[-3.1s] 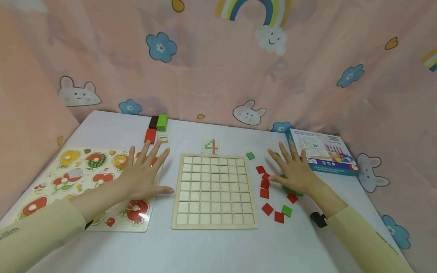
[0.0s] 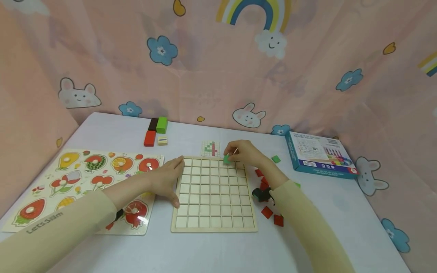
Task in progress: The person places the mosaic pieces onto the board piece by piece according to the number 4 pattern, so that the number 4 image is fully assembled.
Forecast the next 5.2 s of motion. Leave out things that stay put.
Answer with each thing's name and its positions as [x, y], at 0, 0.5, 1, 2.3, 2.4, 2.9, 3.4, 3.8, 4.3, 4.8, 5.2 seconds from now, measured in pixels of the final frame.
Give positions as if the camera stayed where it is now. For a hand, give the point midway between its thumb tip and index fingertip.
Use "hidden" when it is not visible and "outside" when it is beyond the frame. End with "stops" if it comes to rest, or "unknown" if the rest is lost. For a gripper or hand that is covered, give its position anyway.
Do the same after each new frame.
green square mosaic tile: [276, 159] [276, 159] [276, 159] [271, 158] [270, 158] [255, 155] [223, 161] [215, 170] stops
right hand: [228, 158] [224, 162] [227, 159] [269, 159] [269, 159] [255, 155] [225, 160] [214, 168] [214, 170] [235, 160] [272, 170]

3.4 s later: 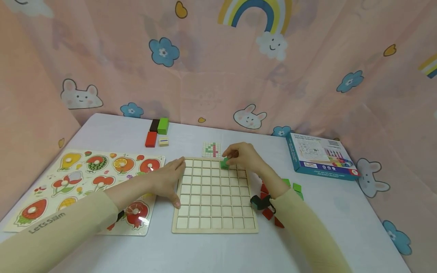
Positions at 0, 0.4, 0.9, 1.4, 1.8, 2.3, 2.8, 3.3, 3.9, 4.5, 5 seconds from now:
green square mosaic tile: [224, 162] [215, 171] stops
light green square mosaic tile: [287, 182] [287, 182] [287, 182] [287, 182] [287, 182] [287, 182] [286, 181] [264, 172] [220, 174] [206, 179] [206, 181]
right hand: [226, 160] [215, 168] [215, 171] [236, 161] [273, 171] [283, 183] [284, 182] [264, 172] [222, 173] [205, 178] [205, 179]

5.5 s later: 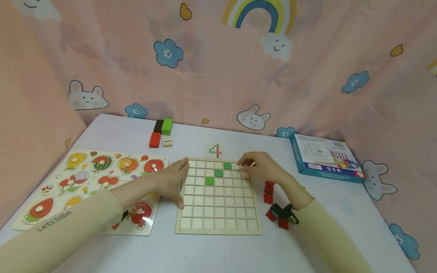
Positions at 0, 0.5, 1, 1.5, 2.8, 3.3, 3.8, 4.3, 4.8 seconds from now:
light green square mosaic tile: [301, 189] [301, 189] [301, 189] [302, 188] [226, 176] [202, 184] [199, 189] stops
right hand: [241, 168] [289, 179] [303, 188] [301, 189] [227, 176] [202, 182] [200, 188] [203, 184] [263, 176]

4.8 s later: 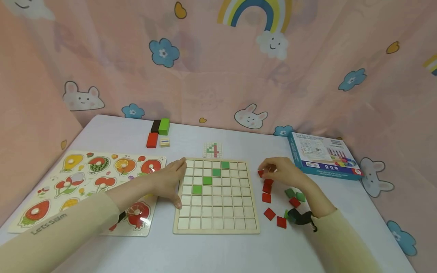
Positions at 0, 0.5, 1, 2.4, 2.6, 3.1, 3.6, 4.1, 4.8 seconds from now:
green square mosaic tile: [290, 193] [290, 193] [288, 190] [229, 181] [214, 183] [196, 196] [196, 200] stops
right hand: [261, 175] [290, 190] [288, 192] [230, 179] [216, 181] [197, 195] [197, 199] [221, 182] [286, 206]

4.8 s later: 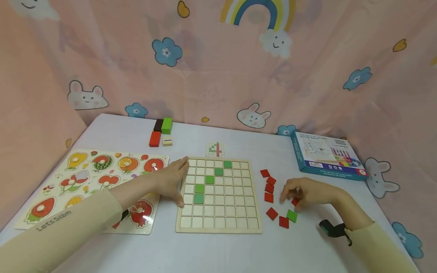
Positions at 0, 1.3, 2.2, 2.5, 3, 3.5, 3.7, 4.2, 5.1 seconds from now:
light green square mosaic tile: [292, 216] [277, 193] [217, 188] [208, 195] [209, 198] stops
right hand: [289, 206] [279, 195] [221, 192] [213, 198] [213, 202] [225, 193] [243, 186] [290, 190] [302, 198]

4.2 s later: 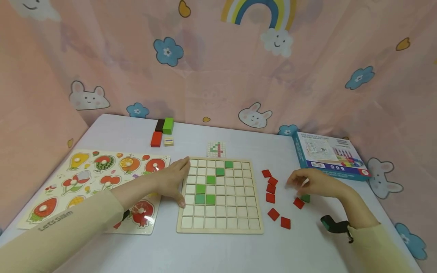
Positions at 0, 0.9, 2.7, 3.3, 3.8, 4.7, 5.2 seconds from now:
green square mosaic tile: [305, 199] [304, 196] [221, 199] stops
red square mosaic tile: [266, 174] [266, 174] [266, 174] [266, 174] [266, 174] [264, 169] [245, 164]
right hand: [292, 190] [304, 199] [221, 197] [228, 190] [263, 167] [265, 168] [247, 163]

